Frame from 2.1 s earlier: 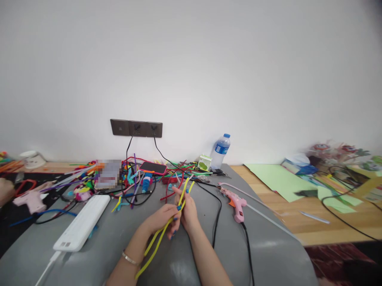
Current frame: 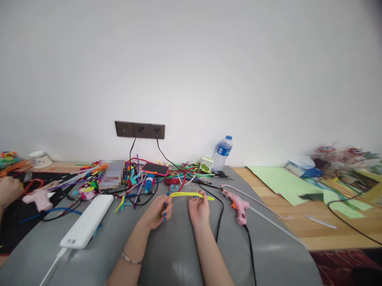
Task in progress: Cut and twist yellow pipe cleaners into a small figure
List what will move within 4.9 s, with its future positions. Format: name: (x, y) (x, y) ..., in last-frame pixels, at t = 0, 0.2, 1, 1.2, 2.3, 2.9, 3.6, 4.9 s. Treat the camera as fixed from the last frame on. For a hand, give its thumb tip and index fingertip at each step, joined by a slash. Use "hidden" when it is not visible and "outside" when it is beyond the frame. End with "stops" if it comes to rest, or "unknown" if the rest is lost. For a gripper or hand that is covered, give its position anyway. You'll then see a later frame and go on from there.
yellow pipe cleaner: (182, 194) (181, 190) (174, 202) (176, 198) (177, 201) (178, 200) (158, 186) (163, 184)
yellow pipe cleaner: (178, 195) (176, 189) (171, 184) stops
left hand: (171, 193)/(166, 205) (169, 192)/(164, 204) (162, 187)/(176, 200) (175, 199)/(177, 201) (176, 198)/(177, 210) (181, 205)/(178, 213) (164, 189)/(162, 190) (149, 184)/(154, 178)

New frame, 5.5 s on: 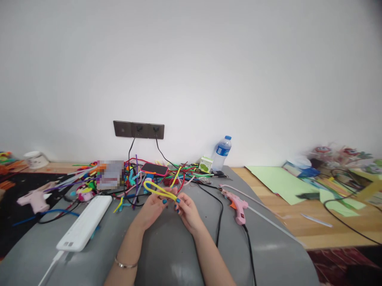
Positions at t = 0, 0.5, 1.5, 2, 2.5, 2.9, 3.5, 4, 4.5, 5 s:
yellow pipe cleaner: (159, 190) (160, 185) (141, 173) (136, 166) (131, 159) (127, 153) (162, 180) (164, 181) (166, 182) (167, 180)
black and yellow shears: hidden hidden hidden hidden (201, 145) (255, 150) (189, 194) (185, 197) (189, 197) (190, 199)
left hand: (166, 200)/(169, 191) (166, 194)/(168, 192) (152, 182)/(149, 188) unknown
right hand: (177, 199)/(178, 201) (170, 203)/(171, 204) unknown

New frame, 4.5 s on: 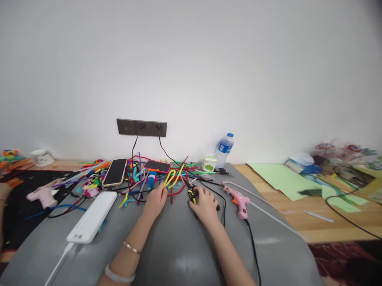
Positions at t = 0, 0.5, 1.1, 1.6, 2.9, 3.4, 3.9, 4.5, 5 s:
black and yellow shears: (193, 193) (194, 194) (194, 194) (194, 194) (197, 191) (186, 198) stops
right hand: (193, 201)/(194, 192) (159, 205)/(153, 206) (190, 186)/(189, 187) (208, 187)/(208, 178) (203, 194)/(193, 191) (191, 204)/(183, 201) (189, 203)/(180, 199) (188, 201)/(181, 200) (186, 204)/(181, 199)

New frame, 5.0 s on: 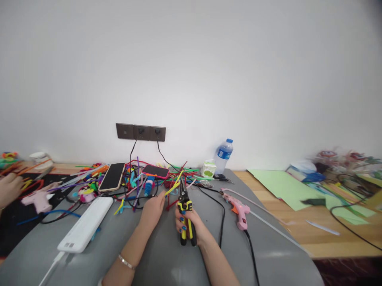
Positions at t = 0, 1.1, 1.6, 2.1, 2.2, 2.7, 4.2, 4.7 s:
yellow pipe cleaner: (173, 188) (175, 195) (176, 198) (173, 198) (173, 198) (176, 197) (171, 188) (170, 188)
black and yellow shears: (185, 207) (194, 207) (190, 209) stops
short yellow pipe cleaner piece: hidden hidden hidden hidden hidden (171, 143) (180, 198) (180, 198)
left hand: (162, 198)/(164, 193) (163, 198)/(167, 204) (166, 201)/(170, 200) (165, 199)/(170, 199) (165, 199)/(170, 199) (165, 199)/(170, 199) (161, 191)/(164, 202) (161, 190)/(164, 202)
right hand: (182, 212)/(178, 207) (194, 206)/(202, 199) (170, 170)/(165, 166) unknown

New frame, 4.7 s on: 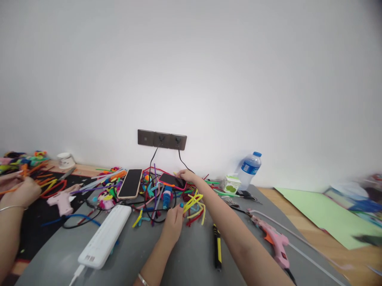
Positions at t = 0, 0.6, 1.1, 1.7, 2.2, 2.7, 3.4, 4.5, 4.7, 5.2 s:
yellow pipe cleaner: (192, 203) (195, 206) (200, 210) (205, 212) (200, 213) (208, 209) stops
yellow pipe cleaner: (177, 174) (178, 171) (175, 164) (221, 203) (205, 204) (204, 214) (198, 214) (199, 238) (198, 237) (200, 242)
left hand: (182, 204)/(184, 218) (182, 205)/(184, 219) (183, 206)/(183, 218) (184, 209)/(185, 201) (186, 210)/(187, 201) (184, 209)/(184, 201) (183, 206)/(182, 204) (190, 210)/(192, 206) (197, 217)/(197, 206) (201, 225)/(199, 210)
right hand: (176, 175)/(177, 174) (175, 175)/(176, 173) (177, 166)/(174, 168) (234, 167)/(235, 165) (232, 211)/(234, 211) (224, 201)/(224, 202) (220, 206)/(219, 205) (207, 215)/(204, 218) (202, 216)/(199, 218) (199, 222)/(196, 226)

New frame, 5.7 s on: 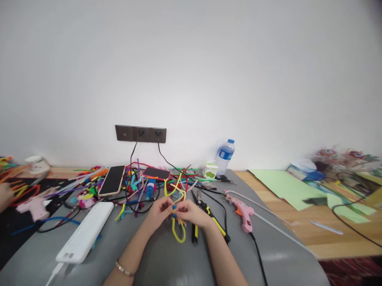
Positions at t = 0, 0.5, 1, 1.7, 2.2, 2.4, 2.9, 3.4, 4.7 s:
yellow pipe cleaner: (178, 229) (174, 202) (176, 198) (181, 200) (182, 202) (181, 200) (181, 202) (171, 198) (182, 194)
left hand: (177, 205)/(175, 210) (167, 195)/(164, 201) (167, 194)/(163, 200) (175, 204)/(169, 208) (174, 203)/(168, 208) (173, 202)/(168, 208) (174, 204)/(168, 209) (163, 194)/(162, 195) (168, 200)/(169, 198)
right hand: (173, 214)/(173, 219) (177, 203)/(179, 214) (187, 194)/(187, 202) (192, 195)/(193, 192) (194, 195)/(194, 195) (193, 196)/(191, 192) (193, 195)/(194, 197) (179, 201)/(178, 196) (194, 190)/(196, 191)

